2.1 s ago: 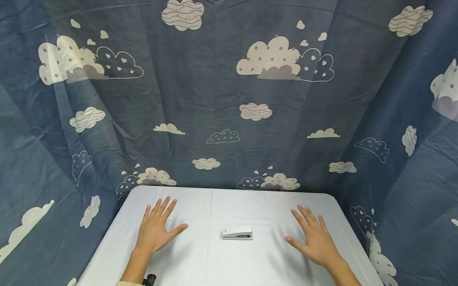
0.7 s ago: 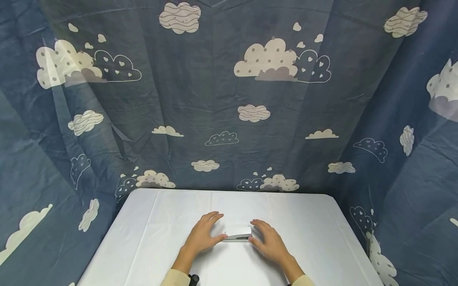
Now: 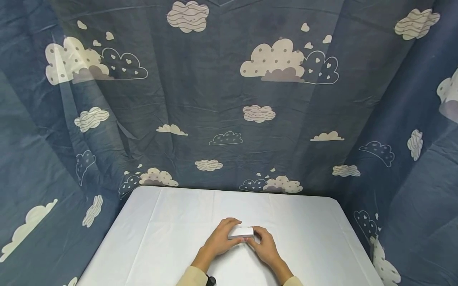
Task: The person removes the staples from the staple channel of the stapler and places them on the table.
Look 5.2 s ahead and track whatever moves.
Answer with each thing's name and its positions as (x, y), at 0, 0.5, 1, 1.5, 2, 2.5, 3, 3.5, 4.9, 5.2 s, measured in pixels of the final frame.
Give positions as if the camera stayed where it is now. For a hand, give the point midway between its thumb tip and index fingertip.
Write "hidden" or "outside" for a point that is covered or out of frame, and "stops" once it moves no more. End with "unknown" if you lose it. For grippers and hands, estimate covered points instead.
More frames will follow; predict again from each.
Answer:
white stapler: (240, 234) (243, 233) (243, 232) (241, 236) (237, 236) (233, 236) (230, 236) (229, 236) (234, 237) (235, 237)
left hand: (249, 229) (253, 230) (252, 229) (248, 226) (239, 223) (230, 223) (220, 226) (217, 228) (240, 234) (241, 235)

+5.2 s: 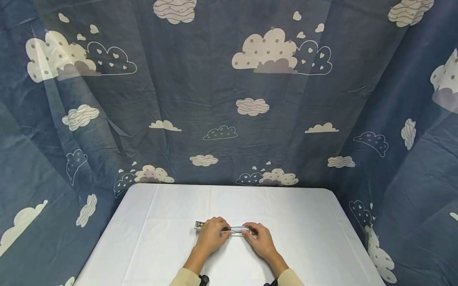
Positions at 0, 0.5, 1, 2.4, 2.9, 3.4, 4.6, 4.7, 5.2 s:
silver strip of staples: (235, 229) (235, 229) (236, 229) (231, 226) (224, 221) (214, 216) (186, 218) (185, 218) (183, 224)
left hand: (237, 230) (238, 229) (238, 228) (237, 225) (229, 220) (219, 215) (191, 217) (189, 218) (187, 223)

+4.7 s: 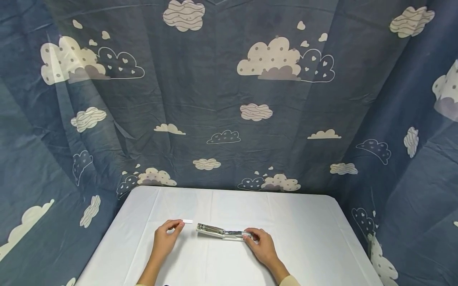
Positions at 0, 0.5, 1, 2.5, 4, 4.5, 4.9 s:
silver strip of staples: (188, 221) (185, 228) (184, 229) (184, 231) hidden (184, 232) (184, 232)
left hand: (192, 221) (189, 226) (188, 228) (186, 231) (212, 214) (227, 217) (235, 220)

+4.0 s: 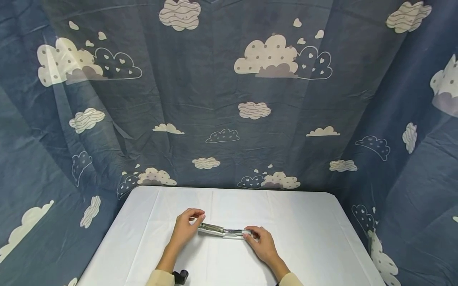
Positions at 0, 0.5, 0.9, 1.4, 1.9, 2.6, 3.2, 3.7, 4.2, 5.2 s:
white stapler: (228, 233) (227, 233) (228, 233) (235, 234) stops
left hand: (212, 213) (226, 215) (235, 218) (241, 226) (242, 231) (245, 231) (249, 232) (250, 230) (251, 230) (247, 227)

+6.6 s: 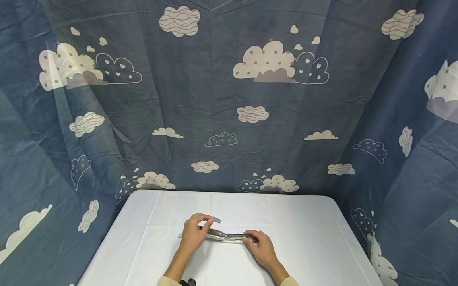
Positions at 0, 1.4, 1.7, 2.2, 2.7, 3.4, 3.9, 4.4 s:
silver strip of staples: (216, 220) (182, 222) (176, 225) (172, 232) (171, 232) (173, 232) (172, 232) (170, 235)
left hand: (220, 218) (185, 220) (180, 223) (174, 228) (173, 230) (175, 230) (174, 232) (172, 234)

